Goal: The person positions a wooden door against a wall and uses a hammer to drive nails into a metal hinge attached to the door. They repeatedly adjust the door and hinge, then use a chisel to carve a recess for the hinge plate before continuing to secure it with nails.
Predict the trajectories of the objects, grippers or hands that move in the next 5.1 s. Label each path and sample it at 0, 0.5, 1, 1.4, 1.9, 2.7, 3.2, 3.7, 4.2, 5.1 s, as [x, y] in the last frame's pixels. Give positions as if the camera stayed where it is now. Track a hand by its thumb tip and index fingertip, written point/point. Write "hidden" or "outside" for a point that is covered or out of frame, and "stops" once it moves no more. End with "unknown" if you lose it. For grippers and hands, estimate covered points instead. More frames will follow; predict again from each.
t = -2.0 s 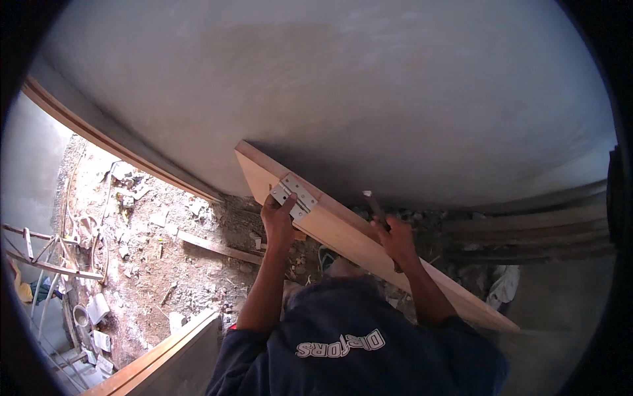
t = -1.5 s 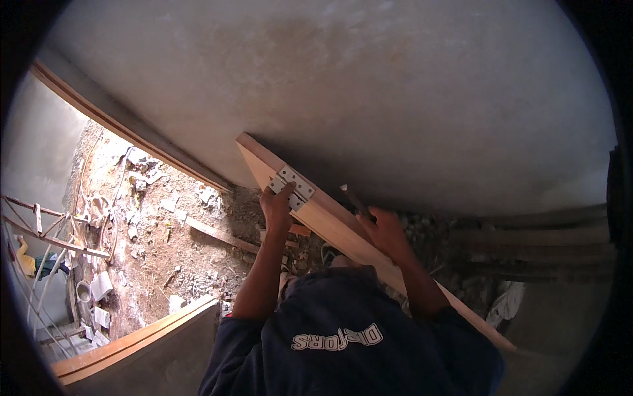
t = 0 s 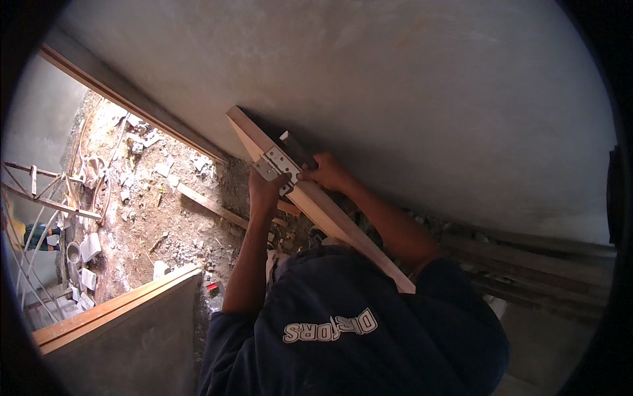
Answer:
dark steel wood chisel: [308, 160] [311, 164] [312, 161] [314, 163] [315, 164] [320, 167] [312, 164] [316, 168] stops
left hand: [289, 176]/[274, 163] [288, 176]/[275, 164] [288, 174]/[273, 163] [287, 173]/[276, 164] [276, 159]/[274, 161] [276, 160]/[270, 161] [283, 167]/[280, 165] stops
right hand: [297, 178]/[310, 171] [299, 182]/[309, 172] [301, 179]/[311, 173] [302, 179]/[312, 172] [306, 180]/[312, 175] [307, 181]/[318, 179] [300, 179]/[311, 177] [304, 183]/[317, 181] [304, 181]/[313, 180] [305, 178]/[325, 182]

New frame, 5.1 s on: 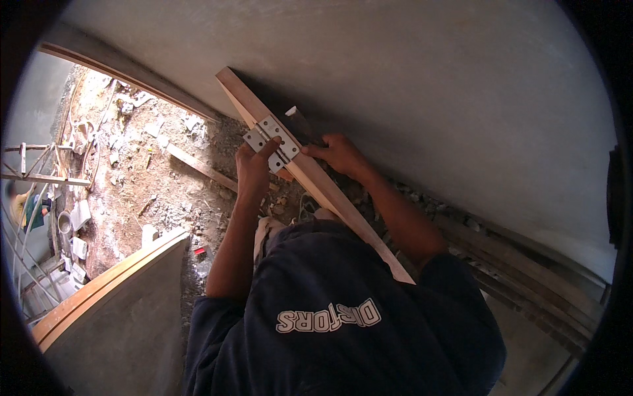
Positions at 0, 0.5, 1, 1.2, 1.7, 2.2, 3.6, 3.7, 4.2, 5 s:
dark steel wood chisel: [316, 141] [317, 142] [318, 142] [317, 141] [318, 141] [316, 132] [294, 112] [294, 112] [291, 112] [300, 130]
right hand: [302, 151]/[324, 157] [303, 152]/[326, 158] [304, 152]/[328, 158] [303, 152]/[326, 158] [304, 152]/[323, 158] [298, 140]/[318, 150] [279, 121]/[287, 124] [279, 121]/[288, 124] [276, 126]/[288, 123] [287, 150]/[300, 144]

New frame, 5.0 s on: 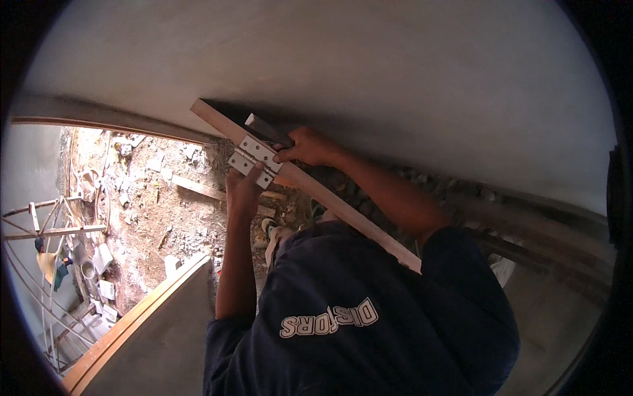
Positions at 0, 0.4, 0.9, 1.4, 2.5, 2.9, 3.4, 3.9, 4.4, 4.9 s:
silver metal butt hinge: [255, 161] [255, 161] [254, 160] [255, 158] [271, 149] [269, 149] [267, 150] [267, 149] [268, 150] [273, 147]
dark steel wood chisel: [284, 140] [279, 144] [277, 144] [278, 145] [302, 133] [300, 134] [299, 134] [299, 135] [304, 132] [309, 130]
left hand: [259, 161]/[258, 156] [252, 169]/[254, 163] [245, 166]/[251, 164] [248, 160]/[250, 167] [273, 139]/[265, 150] [268, 141]/[264, 156] [265, 143]/[259, 158] [264, 144]/[244, 148] [259, 147]/[257, 147] [268, 144]/[264, 144]
right hand: [275, 162]/[289, 153] [273, 164]/[283, 153] [271, 166]/[284, 154] [273, 164]/[280, 152] [293, 149]/[293, 143] [290, 151]/[289, 146] [289, 151]/[289, 146] [287, 153]/[289, 147] [291, 150]/[295, 143] [298, 146]/[299, 141]

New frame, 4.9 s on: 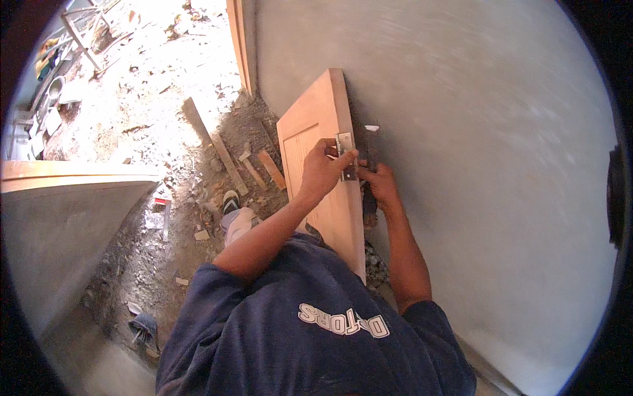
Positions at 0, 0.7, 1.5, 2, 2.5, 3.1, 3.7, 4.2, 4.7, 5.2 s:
left hand: [350, 152]/[338, 147] [343, 145]/[333, 145] [349, 151]/[328, 139] [343, 148]/[333, 139] [343, 148]/[331, 141] [343, 147]/[332, 146] [356, 154]/[329, 140] [336, 153]/[330, 143] [339, 150]/[329, 147] [344, 150]/[334, 147]
right hand: [355, 170]/[355, 167] [354, 175]/[357, 173] [352, 173]/[355, 171] [352, 173]/[356, 170] [353, 174]/[355, 170] [353, 173]/[353, 169] [353, 172]/[354, 169] [353, 175]/[356, 171] [352, 173]/[355, 171] [361, 168]/[366, 176]

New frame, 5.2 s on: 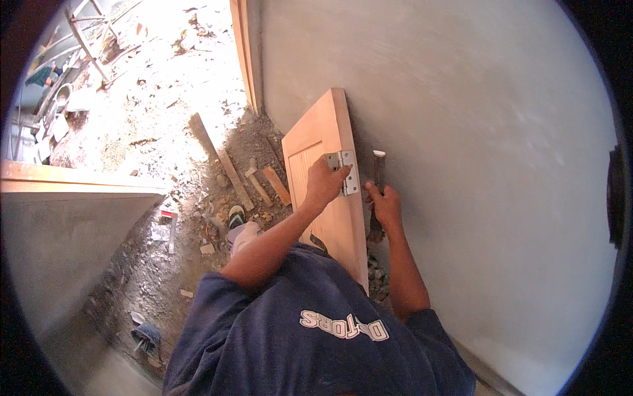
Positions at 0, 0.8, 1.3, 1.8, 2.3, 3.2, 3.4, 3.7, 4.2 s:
dark steel wood chisel: [378, 194] [401, 223] [406, 201] [383, 189] [381, 151] [362, 186] [364, 185] [373, 172] [367, 149]
right hand: [364, 185]/[369, 192] [401, 213]/[394, 204] [403, 194]/[402, 183] [384, 183]/[382, 180] [377, 143]/[374, 141] [344, 194]/[358, 191] [345, 193]/[359, 189] [349, 177]/[363, 179] [342, 155]/[359, 157]

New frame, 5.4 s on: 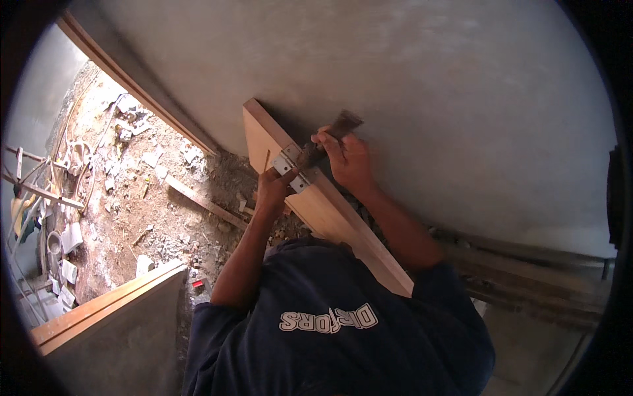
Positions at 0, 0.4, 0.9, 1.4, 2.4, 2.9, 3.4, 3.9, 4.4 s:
dark steel wood chisel: [325, 142] [332, 146] [380, 179] [375, 158] [297, 132] [282, 140] [285, 138] [290, 131] [291, 135]
left hand: [296, 170]/[297, 170] [296, 169]/[296, 167] [285, 160]/[286, 161] [302, 169]/[287, 174] [318, 176]/[292, 167] [306, 163]/[305, 180] stops
right hand: [323, 139]/[322, 136] [334, 142]/[331, 138] [375, 174]/[370, 170] [374, 154]/[361, 145] [301, 125]/[291, 124] [277, 134]/[273, 132] [285, 128]/[279, 129] [296, 113]/[288, 115] [293, 120]/[289, 124]

